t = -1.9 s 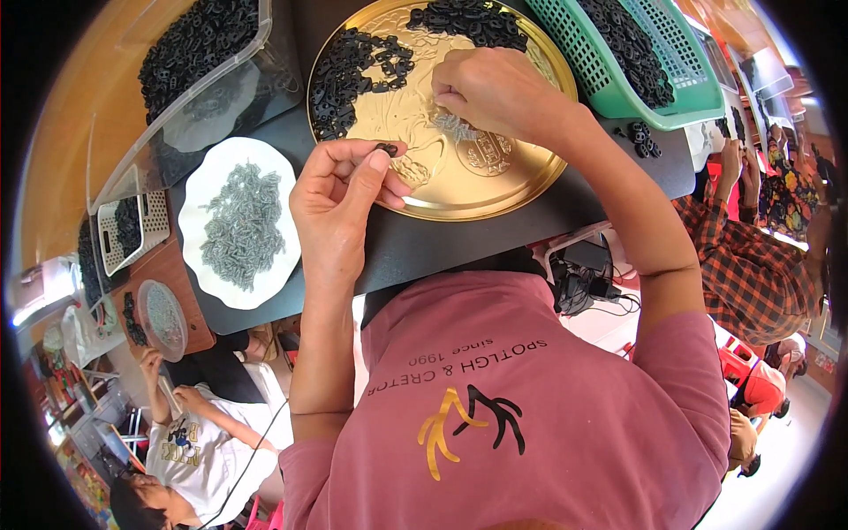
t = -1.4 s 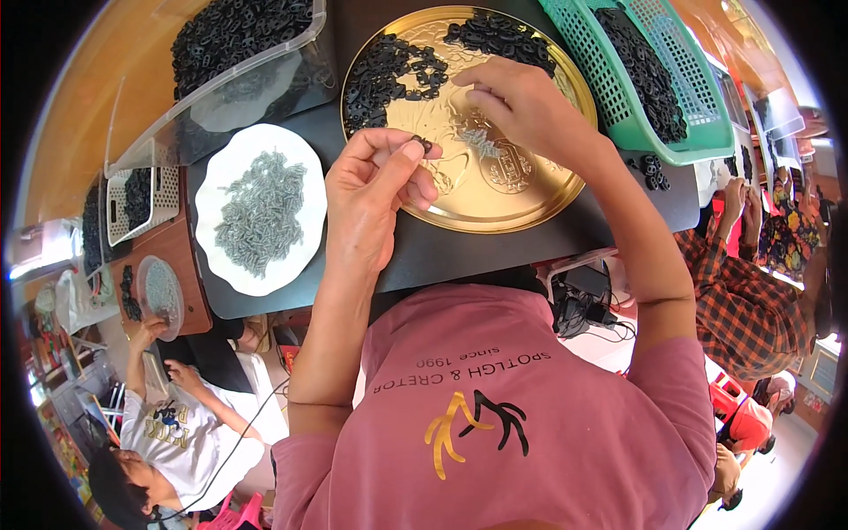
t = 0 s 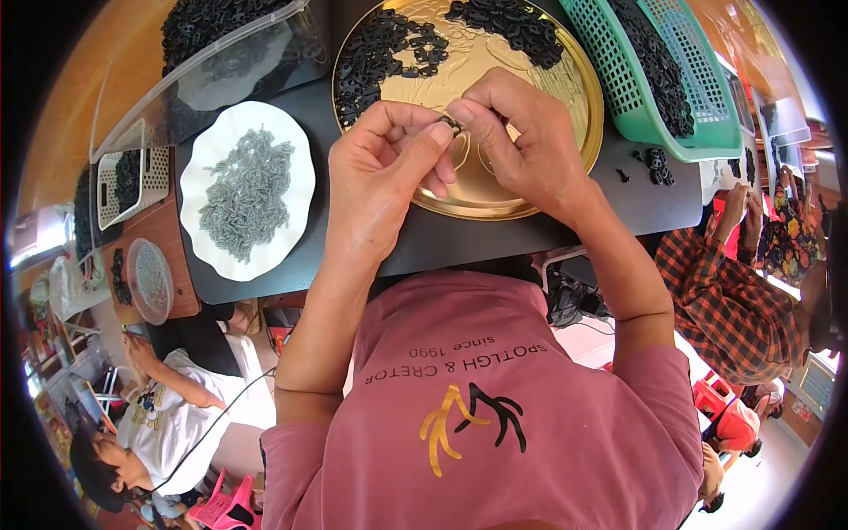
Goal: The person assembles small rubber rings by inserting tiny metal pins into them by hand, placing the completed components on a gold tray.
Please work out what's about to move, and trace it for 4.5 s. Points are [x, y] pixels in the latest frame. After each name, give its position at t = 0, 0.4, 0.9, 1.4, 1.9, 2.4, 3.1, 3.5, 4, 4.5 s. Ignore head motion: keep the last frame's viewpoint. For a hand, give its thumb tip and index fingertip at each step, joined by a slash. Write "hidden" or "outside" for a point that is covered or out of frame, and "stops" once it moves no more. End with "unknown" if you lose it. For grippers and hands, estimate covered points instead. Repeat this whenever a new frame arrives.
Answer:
small black ring piece: [449, 125] [459, 120] [452, 123] [458, 124] [464, 135] [467, 127] [442, 118] stops
tiny metal pin: [445, 114] [455, 114] [466, 115] [464, 116] hidden hidden hidden hidden hidden hidden
left hand: [442, 128]/[440, 124] [455, 124]/[454, 124] [443, 120]/[446, 119] [449, 126]/[452, 124] [457, 136]/[459, 134] [464, 134]/[464, 131] [435, 121]/[438, 119] stops
right hand: [455, 115]/[469, 114] [462, 113]/[474, 116] [481, 119]/[489, 114] [472, 128]/[479, 121] [478, 136]/[485, 132] [482, 141]/[486, 135] [491, 30]/[488, 28] [467, 8]/[464, 0] [459, 5]/[461, 0] [460, 4]/outside

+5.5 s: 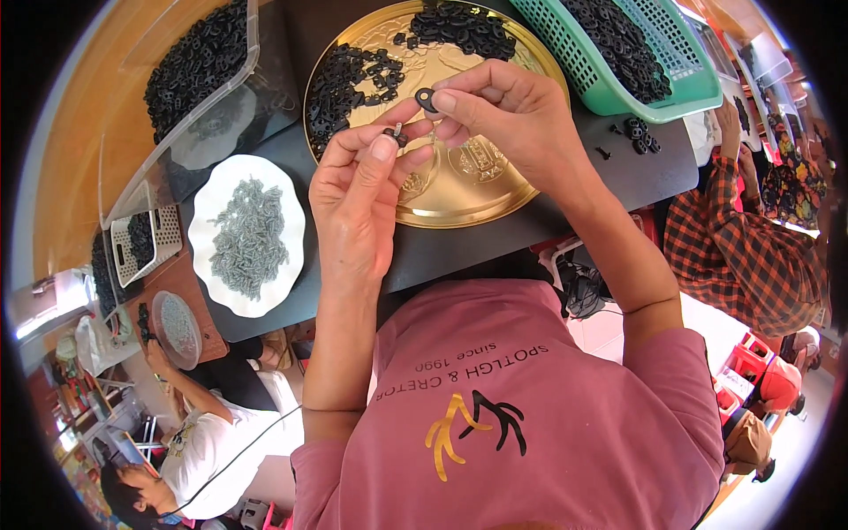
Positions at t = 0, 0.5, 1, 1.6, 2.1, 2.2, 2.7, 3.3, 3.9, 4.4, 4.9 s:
small black ring piece: [395, 136] [418, 136] [421, 144] [404, 135] [405, 137] [405, 135] [400, 135] [412, 137] stops
black oval piece with hole: [427, 99] [435, 106] [426, 106] [411, 120] [414, 119] [415, 119] [423, 112] [429, 110] [421, 118] [413, 120] [409, 123]
left hand: [382, 141]/[391, 129] [407, 142]/[410, 128] [414, 150]/[412, 136] [394, 142]/[396, 132] [400, 146]/[396, 134] [401, 145]/[396, 133] [389, 139]/[392, 129] [401, 139]/[404, 133] [404, 136]/[406, 131] [402, 132]/[405, 130] [405, 139]/[403, 133]
right hand: [445, 102]/[439, 98] [448, 116]/[439, 95] [445, 112]/[431, 102] [426, 118]/[413, 105] [421, 123]/[410, 115] [420, 127]/[409, 109] [431, 121]/[422, 98] [444, 105]/[418, 95] [435, 111]/[422, 103] [430, 123]/[421, 110] [426, 127]/[416, 116]

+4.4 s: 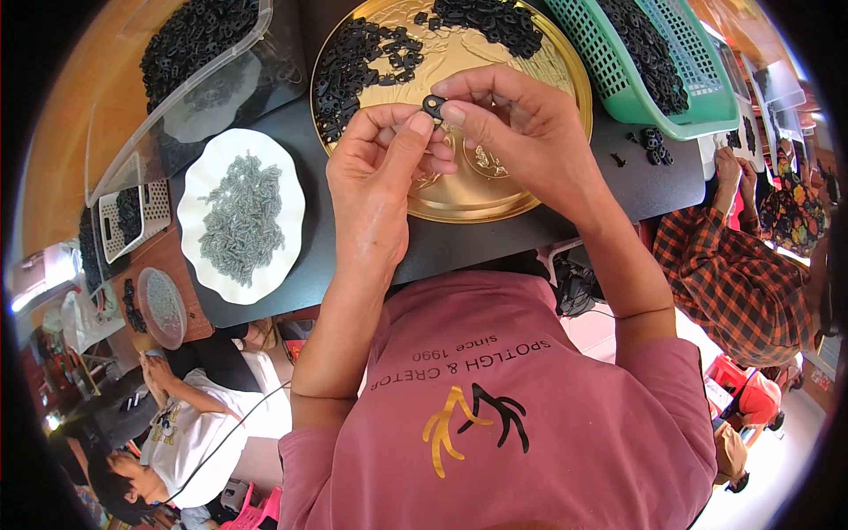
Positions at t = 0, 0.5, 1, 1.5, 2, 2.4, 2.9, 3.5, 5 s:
small black ring piece: [432, 119] [429, 120] [446, 160] [428, 154] [426, 144] hidden hidden hidden hidden
black oval piece with hole: [435, 106] [431, 109] [445, 148] [427, 148] [426, 140] hidden hidden hidden hidden
left hand: [423, 118]/[425, 115] [425, 126]/[422, 119] [464, 170]/[453, 135] [450, 165]/[433, 141] [454, 162]/[436, 124] [461, 158]/[443, 113] [452, 154]/[447, 135] [443, 147]/[440, 134] [426, 135]/[423, 124]
right hand: [454, 112]/[444, 96] [450, 116]/[440, 102] [465, 142]/[433, 87] [447, 148]/[421, 94] [457, 142]/[434, 74] [602, 41]/outside [485, 26]/[482, 19] [433, 7]/[437, 5] [414, 24]/[408, 15]

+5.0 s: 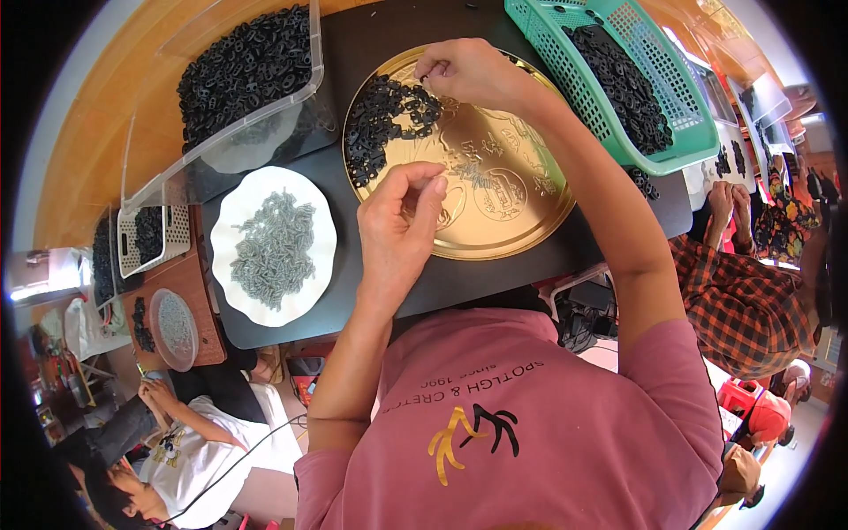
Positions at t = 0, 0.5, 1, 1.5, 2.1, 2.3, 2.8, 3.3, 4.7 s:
small black ring piece: [424, 79] [479, 220] [490, 243] [446, 213] [422, 203] [422, 202] [420, 202] [435, 194] [445, 192]
left hand: [443, 186]/[440, 176] [467, 225]/[468, 216] [486, 248]/[486, 238] [440, 219]/[441, 208] [413, 208]/[411, 197] [413, 207]/[411, 197] [409, 203]/[411, 196] [429, 200]/[426, 192] [443, 197]/[442, 198]
right hand: [431, 85]/[426, 76] [487, 234]/[480, 213] [507, 247]/[494, 232] [492, 159]/[492, 152] [466, 171]/[471, 165] [461, 175]/[462, 168] [447, 161]/[450, 156] [455, 178]/[447, 178] [445, 186]/[455, 182]

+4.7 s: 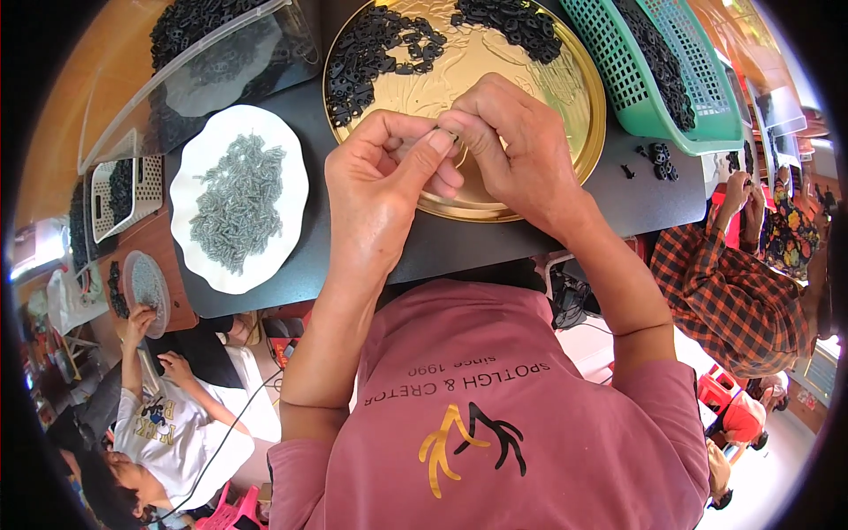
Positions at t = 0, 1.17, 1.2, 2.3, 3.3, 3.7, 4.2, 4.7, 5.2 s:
small black ring piece: [447, 134] [443, 141] [443, 141] [452, 141] [434, 126] [433, 127] [423, 117] [430, 123] [430, 126]
black oval piece with hole: hidden hidden hidden hidden [511, 40] [501, 51] [480, 54] [453, 85] [448, 86]
left hand: [443, 140]/[441, 141] [437, 144]/[437, 139] [438, 144]/[438, 139] [448, 146]/[448, 142] [426, 130]/[427, 126] [426, 130]/[427, 126] [419, 124]/[420, 116] [425, 132]/[422, 115] [421, 136]/[422, 118]
right hand: [446, 127]/[459, 123] [471, 140]/[472, 131] [472, 140]/[473, 132] [470, 144]/[475, 142] [530, 56]/[523, 44] [518, 52]/[518, 46] [490, 58]/[488, 71] [474, 88]/[463, 103] [464, 102]/[470, 86]

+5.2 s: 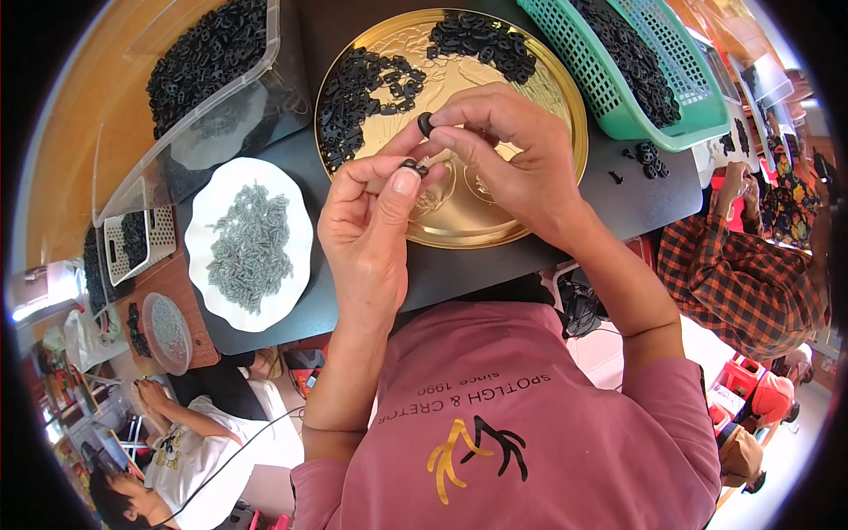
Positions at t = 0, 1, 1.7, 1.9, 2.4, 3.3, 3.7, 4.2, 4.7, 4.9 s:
small black ring piece: [413, 167] [413, 146] [406, 139] [410, 136] [414, 134] [426, 134] [423, 132] [413, 132] [418, 137] [424, 141]
black oval piece with hole: [427, 125] [435, 120] [432, 123] [435, 130] [450, 106] [440, 113] [442, 117] [455, 111] [443, 122] [443, 112]
left hand: [405, 177]/[405, 160] [399, 154]/[402, 143] [396, 146]/[400, 134] [400, 144]/[403, 132] [404, 142]/[407, 135] [416, 137]/[417, 134] [413, 138]/[415, 132] [407, 137]/[408, 126] [409, 141]/[408, 132] [416, 145]/[415, 139]
right hand: [443, 138]/[447, 122] [457, 121]/[448, 112] [454, 139]/[451, 121] [451, 141]/[450, 126] [465, 108]/[459, 101] [457, 115]/[451, 106] [462, 116]/[449, 109] [459, 122]/[458, 96] [460, 122]/[459, 117] [463, 115]/[459, 108]

